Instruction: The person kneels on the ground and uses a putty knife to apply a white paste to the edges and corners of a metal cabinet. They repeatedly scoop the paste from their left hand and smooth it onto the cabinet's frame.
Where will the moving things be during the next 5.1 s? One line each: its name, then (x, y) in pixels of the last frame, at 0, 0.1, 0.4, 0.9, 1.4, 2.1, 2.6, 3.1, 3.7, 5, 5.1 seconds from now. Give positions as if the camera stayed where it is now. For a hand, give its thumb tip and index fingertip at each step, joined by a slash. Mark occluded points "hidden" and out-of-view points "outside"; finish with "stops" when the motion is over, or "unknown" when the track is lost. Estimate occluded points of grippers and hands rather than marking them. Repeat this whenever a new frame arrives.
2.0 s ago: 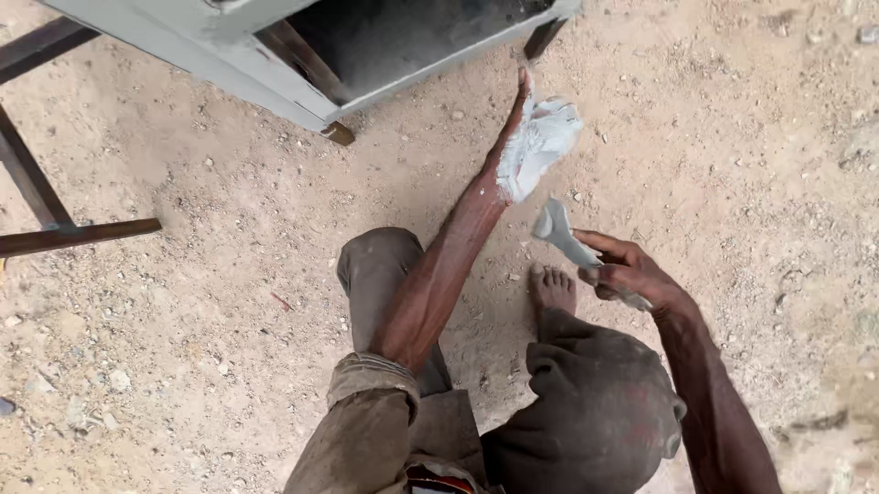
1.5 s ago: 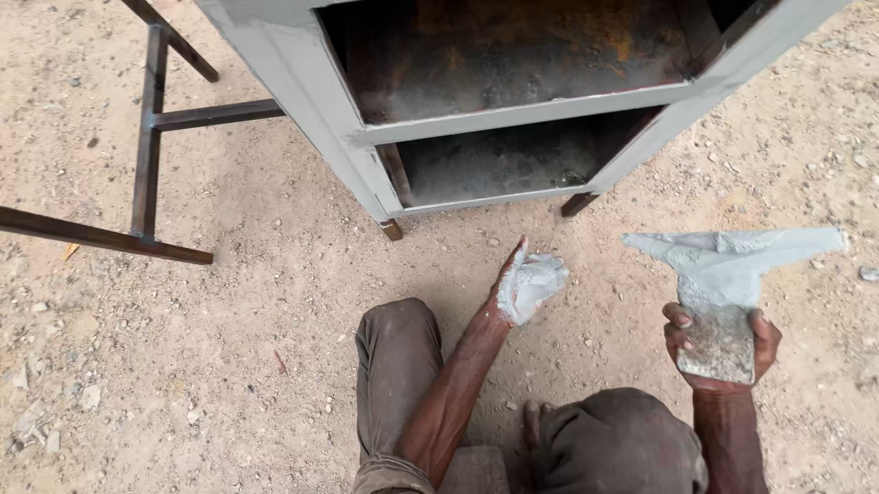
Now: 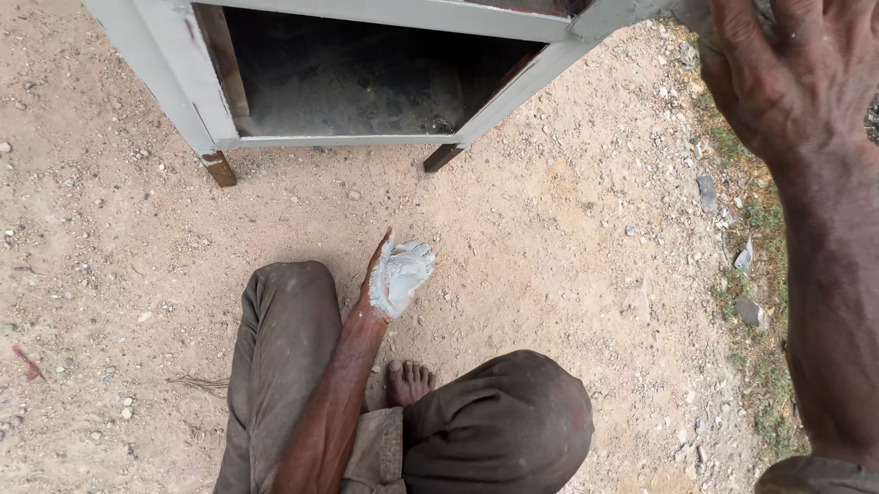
wide metal putty knife: (659, 8) (663, 3) outside (608, 181) (537, 234) (590, 64) (590, 48) (629, 73) (450, 246) outside outside
left hand: (388, 230)/(419, 240) (389, 231)/(418, 242) (387, 229)/(414, 239) (417, 198)/(438, 193) (401, 149)/(436, 159) (397, 227)/(404, 248) (400, 233)/(405, 252) (393, 195)/(416, 179) (383, 197)/(433, 168) (361, 232)/(398, 220) (361, 235)/(398, 223)
right hand: (741, 59)/(734, 12) (731, 60)/(728, 12) (730, 42)/outside (606, 219)/(606, 173) (538, 268)/(538, 217) (662, 84)/(640, 41) (648, 78)/(638, 41) (611, 137)/(634, 75) (467, 295)/(464, 241) (696, 52)/(689, 7) (697, 55)/(694, 12)

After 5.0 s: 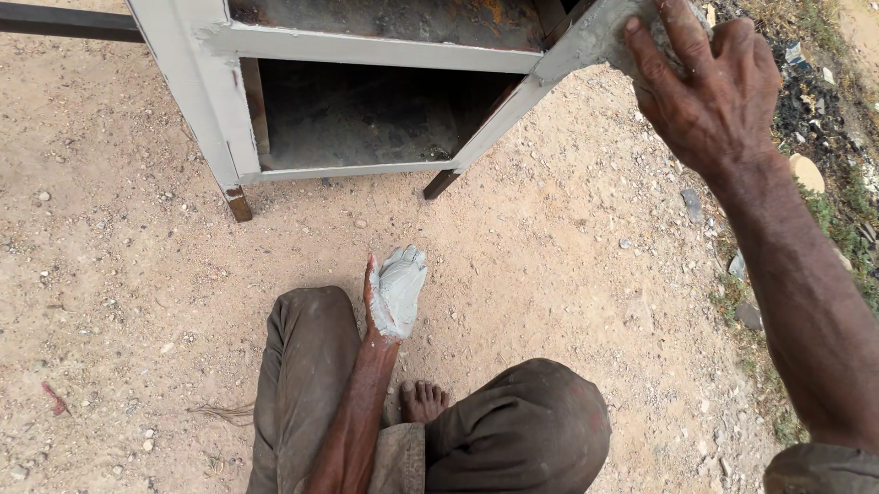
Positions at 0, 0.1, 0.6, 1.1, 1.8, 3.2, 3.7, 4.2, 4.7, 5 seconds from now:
wide metal putty knife: (615, 34) (613, 35) (616, 221) (445, 274) (466, 291) (359, 299) (384, 280) (455, 281) (533, 141) (543, 123)
left hand: (368, 259)/(402, 246) (368, 261)/(402, 249) (407, 221)/(462, 212) (363, 224)/(408, 190) (436, 214)/(449, 220) (291, 266)/(353, 248) (320, 244)/(386, 230) (362, 232)/(414, 206) (350, 251)/(395, 233) (355, 253)/(401, 235)
right hand: (655, 77)/(643, 41) (657, 79)/(648, 45) (644, 245)/(607, 209) (463, 321)/(455, 273) (511, 289)/(471, 300) outside/(804, 402) (441, 318)/(453, 248) (463, 327)/(460, 273) (578, 194)/(539, 147) (594, 162)/(547, 125)

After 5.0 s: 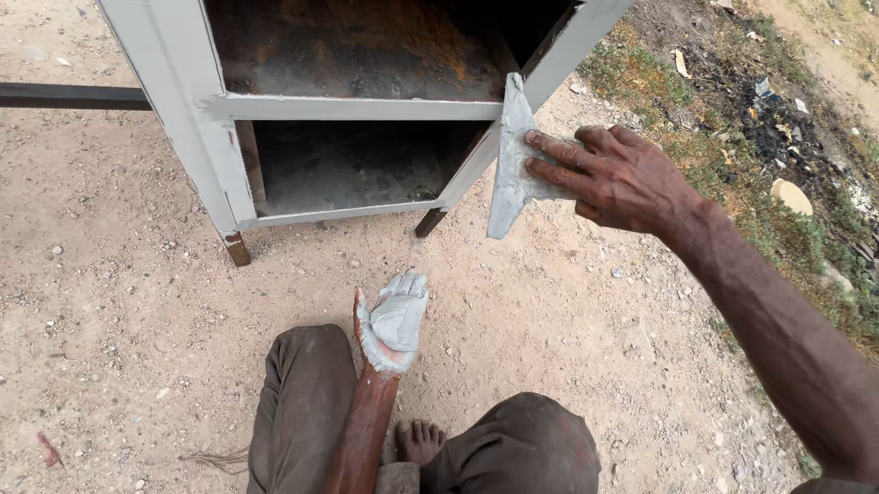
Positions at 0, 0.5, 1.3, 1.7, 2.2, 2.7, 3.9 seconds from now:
wide metal putty knife: (525, 162) (571, 162) (451, 340) (539, 291) (515, 146) (505, 149) (503, 303)
left hand: (355, 292)/(399, 273) (368, 281)/(417, 260) (450, 244)/(457, 265) (349, 265)/(390, 269) (366, 295)/(403, 299) (368, 297)/(404, 299) (363, 295)/(424, 268)
right hand: (576, 195)/(528, 164) (597, 219)/(580, 162) (476, 388)/(461, 344) (561, 309)/(530, 292) (560, 177)/(539, 155) (552, 177)/(531, 153) (513, 338)/(484, 304)

